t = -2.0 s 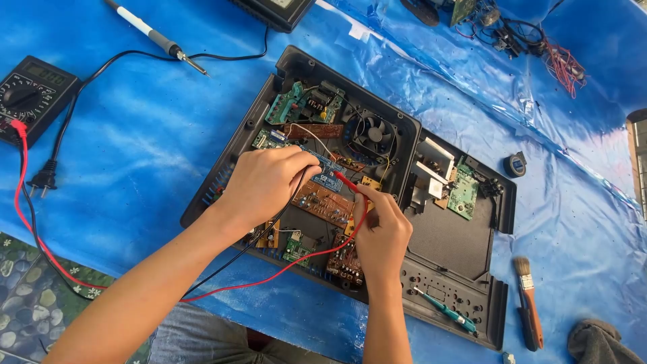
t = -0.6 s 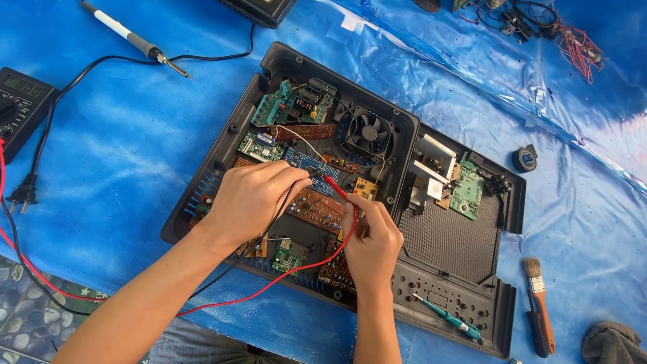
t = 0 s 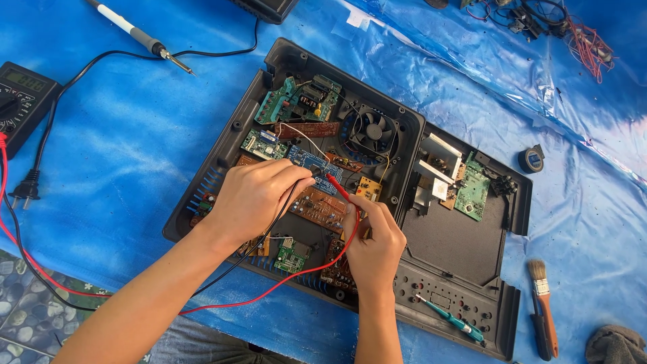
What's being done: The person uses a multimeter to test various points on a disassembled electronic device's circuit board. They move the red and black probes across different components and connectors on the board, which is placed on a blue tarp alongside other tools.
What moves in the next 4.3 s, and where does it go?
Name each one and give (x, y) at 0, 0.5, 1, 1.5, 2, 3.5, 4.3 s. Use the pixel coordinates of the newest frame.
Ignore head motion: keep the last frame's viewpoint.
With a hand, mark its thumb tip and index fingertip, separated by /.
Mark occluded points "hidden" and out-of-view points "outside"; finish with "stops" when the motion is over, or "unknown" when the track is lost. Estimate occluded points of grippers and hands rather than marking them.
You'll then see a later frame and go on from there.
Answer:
red multimeter probe: (341, 189) (363, 187) (361, 144) (300, 95) (298, 91) (358, 147) (376, 209)
black multimeter probe: (311, 177) (313, 178) (291, 88) (265, 78) (263, 76) (304, 98) (304, 220)
left hand: (309, 176)/(308, 181) (312, 175)/(313, 179) (300, 96)/(290, 101) (268, 72)/(267, 72) (264, 67)/(262, 76) (293, 109)/(299, 103) (282, 237)/(294, 234)
right hand: (355, 205)/(350, 198) (373, 206)/(371, 202) (364, 175)/(361, 166) (317, 94)/(306, 88) (314, 85)/(307, 82) (368, 173)/(365, 162) (379, 233)/(377, 226)

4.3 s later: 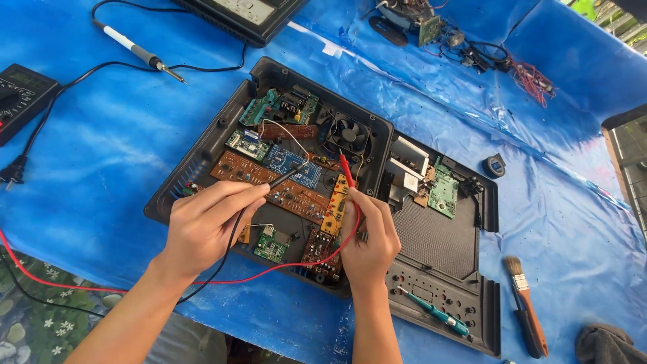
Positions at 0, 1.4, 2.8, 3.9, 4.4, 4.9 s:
red multimeter probe: (348, 174) (353, 173) (338, 182) (372, 172) (354, 151) (352, 134)
black multimeter probe: (281, 179) (281, 177) (279, 178) (294, 151) (306, 124) hidden
left hand: (261, 196)/(272, 191) (260, 191)/(271, 185) (259, 201)/(268, 183) (288, 163)/(296, 155) (285, 116)/(281, 131) (285, 124)/(304, 130)
right hand: (352, 198)/(350, 189) (359, 198)/(358, 186) (343, 207)/(342, 198) (368, 204)/(372, 199) (370, 156)/(359, 156) (365, 148)/(357, 140)

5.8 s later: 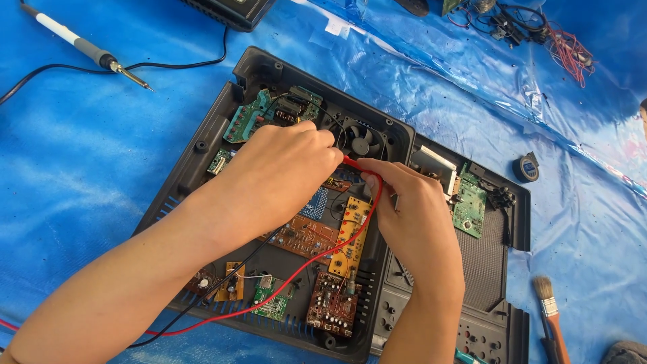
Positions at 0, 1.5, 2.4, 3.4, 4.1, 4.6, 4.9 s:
red multimeter probe: (354, 164) (342, 172) (372, 176) (365, 170) (364, 168) (372, 178) (365, 174)
right hand: (378, 182)/(356, 163) (365, 188)/(342, 169) (396, 189)/(372, 172) (389, 180)/(377, 167) (391, 176)/(377, 164) (401, 189)/(386, 177) (390, 180)/(376, 172)

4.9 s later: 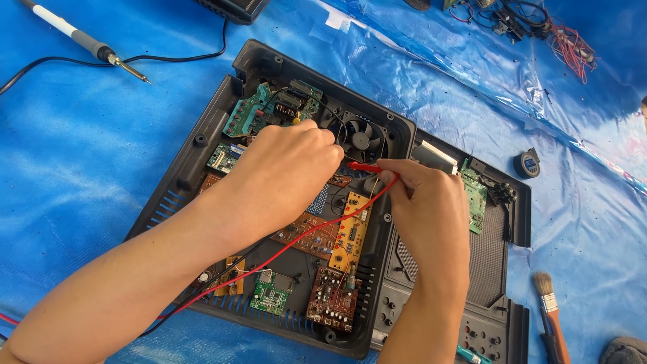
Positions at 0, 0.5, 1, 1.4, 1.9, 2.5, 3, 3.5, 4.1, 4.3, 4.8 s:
red multimeter probe: (366, 168) (365, 170) (365, 164) (367, 173) (365, 172) (363, 170) (366, 167) (364, 167) (367, 173) (379, 172) (384, 167)
left hand: (294, 170)/(318, 172) (304, 172)/(317, 177) (299, 170)/(316, 177) (302, 170)/(312, 173) (301, 174)/(317, 173) (301, 177)/(320, 174) (304, 177)/(320, 172) (305, 175)/(322, 167) (310, 176)/(331, 177) (321, 178)/(335, 187) (340, 183)/(349, 194)
right hand: (391, 174)/(377, 167) (389, 180)/(378, 172) (389, 176)/(378, 166) (390, 184)/(379, 176) (388, 183)/(380, 173) (386, 182)/(375, 171) (385, 181)/(378, 167) (385, 181)/(377, 167) (389, 189)/(372, 180) (390, 195)/(379, 184) (392, 201)/(381, 184)

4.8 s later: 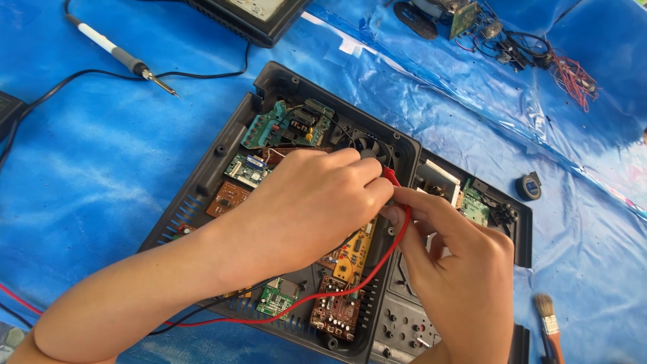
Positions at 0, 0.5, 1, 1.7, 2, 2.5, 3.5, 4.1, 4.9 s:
red multimeter probe: (392, 180) (401, 190) (414, 221) (407, 229) stops
left hand: (351, 194)/(359, 204) (354, 186)/(361, 200) (331, 190)/(345, 208) (335, 226)/(367, 239) (335, 226)/(359, 244) stops
right hand: (398, 212)/(389, 196) (406, 214)/(393, 206) (421, 217)/(411, 210) (428, 231)/(411, 229) stops

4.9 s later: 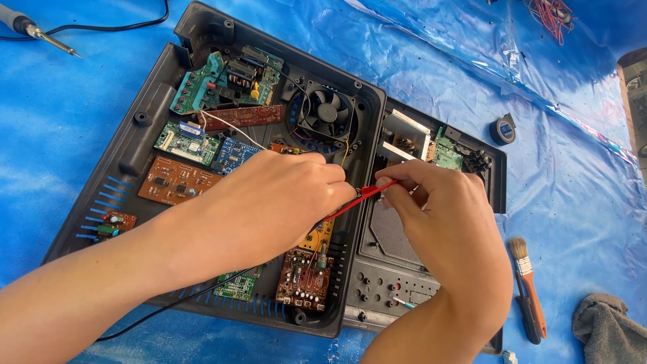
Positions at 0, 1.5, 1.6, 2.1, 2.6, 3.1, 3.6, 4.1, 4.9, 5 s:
red multimeter probe: (370, 190) (370, 191) (370, 190) (370, 191) (369, 192) (367, 192) (366, 191) (365, 191) (390, 266) (370, 308)
left hand: (292, 198)/(315, 214) (292, 197)/(319, 212) (292, 200)/(319, 213) (291, 201)/(319, 212) (293, 205)/(320, 214) (299, 203)/(325, 211) (299, 200)/(322, 212) (299, 201)/(323, 211) (279, 250)/(278, 290) (299, 272)/(299, 305)
right hand: (391, 189)/(376, 186) (392, 191)/(376, 187) (393, 191)/(376, 188) (392, 192)/(376, 192) (390, 190)/(375, 190) (386, 192)/(371, 191) (385, 191)/(370, 192) (386, 191)/(370, 189) (410, 294)/(397, 299) (376, 350)/(380, 337)

